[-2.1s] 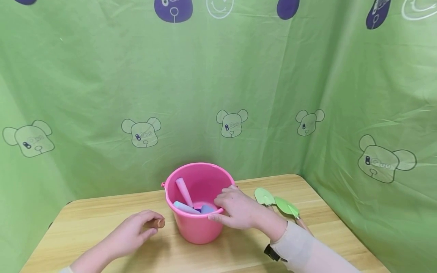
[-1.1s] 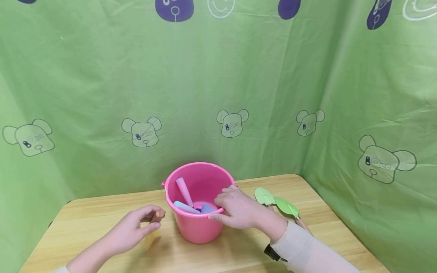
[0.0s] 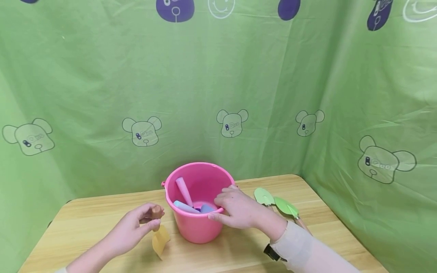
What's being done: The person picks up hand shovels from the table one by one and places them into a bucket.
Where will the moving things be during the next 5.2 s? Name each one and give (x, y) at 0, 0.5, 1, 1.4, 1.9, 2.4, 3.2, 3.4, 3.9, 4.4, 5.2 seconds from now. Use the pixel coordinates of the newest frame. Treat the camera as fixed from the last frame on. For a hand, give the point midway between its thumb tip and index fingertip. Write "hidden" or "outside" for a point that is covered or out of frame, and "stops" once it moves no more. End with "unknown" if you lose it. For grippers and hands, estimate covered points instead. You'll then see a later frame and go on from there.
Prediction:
yellow shovel with wooden handle: (158, 230) (157, 226) (156, 217) (155, 206) (152, 193) (154, 180) (172, 165) (177, 165) (189, 168) (197, 174) (204, 185)
left hand: (173, 214) (172, 211) (169, 202) (169, 190) (165, 175) (169, 160) (185, 145) (189, 144) (201, 148) (209, 155) (217, 167)

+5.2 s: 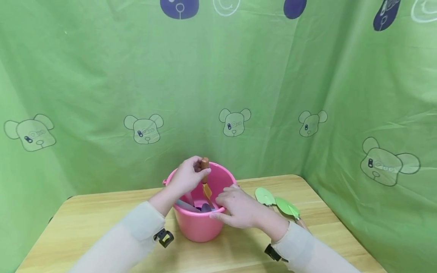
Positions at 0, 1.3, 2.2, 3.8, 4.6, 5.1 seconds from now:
yellow shovel with wooden handle: (206, 184) (209, 197) (205, 199) (203, 204) stops
left hand: (219, 166) (221, 184) (211, 189) (210, 195) (217, 183) (214, 181)

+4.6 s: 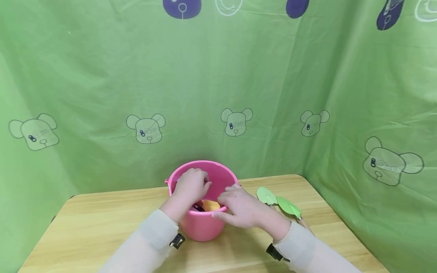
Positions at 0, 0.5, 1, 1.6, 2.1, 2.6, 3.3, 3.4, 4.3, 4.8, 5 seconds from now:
left hand: (219, 182) (216, 180) (213, 188) (208, 196) (210, 203) (212, 209) (209, 212) stops

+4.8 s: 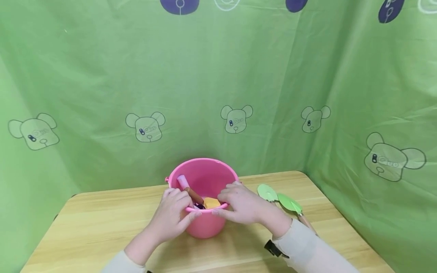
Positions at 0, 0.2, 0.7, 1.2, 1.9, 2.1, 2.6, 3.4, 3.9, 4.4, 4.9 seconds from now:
right hand: (231, 209) (231, 208) (232, 208) (232, 208) (231, 208) (230, 208) (230, 208) (233, 202) (239, 198) (249, 194) (261, 196)

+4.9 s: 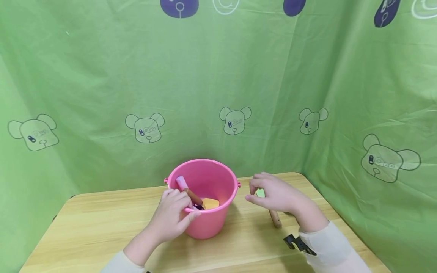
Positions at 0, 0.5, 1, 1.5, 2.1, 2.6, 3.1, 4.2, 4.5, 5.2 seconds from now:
right hand: (260, 196) (270, 198) (280, 202) (292, 206) (303, 212) (308, 217) (311, 220) (313, 225) unknown

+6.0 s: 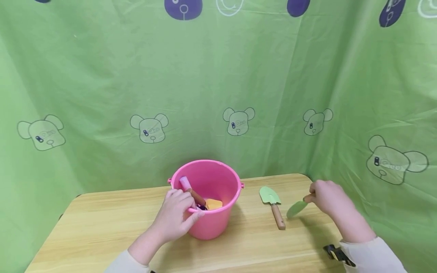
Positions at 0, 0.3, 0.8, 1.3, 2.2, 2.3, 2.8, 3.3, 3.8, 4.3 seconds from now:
bright green pointed shovel with wooden handle: (306, 200) (307, 199) (309, 191) (309, 182) (301, 156) (298, 153) (278, 147) (253, 149) (239, 156) (229, 164)
right hand: (317, 199) (317, 197) (318, 191) (319, 181) (311, 157) (309, 155) (290, 148) (266, 149) (251, 155) (241, 162)

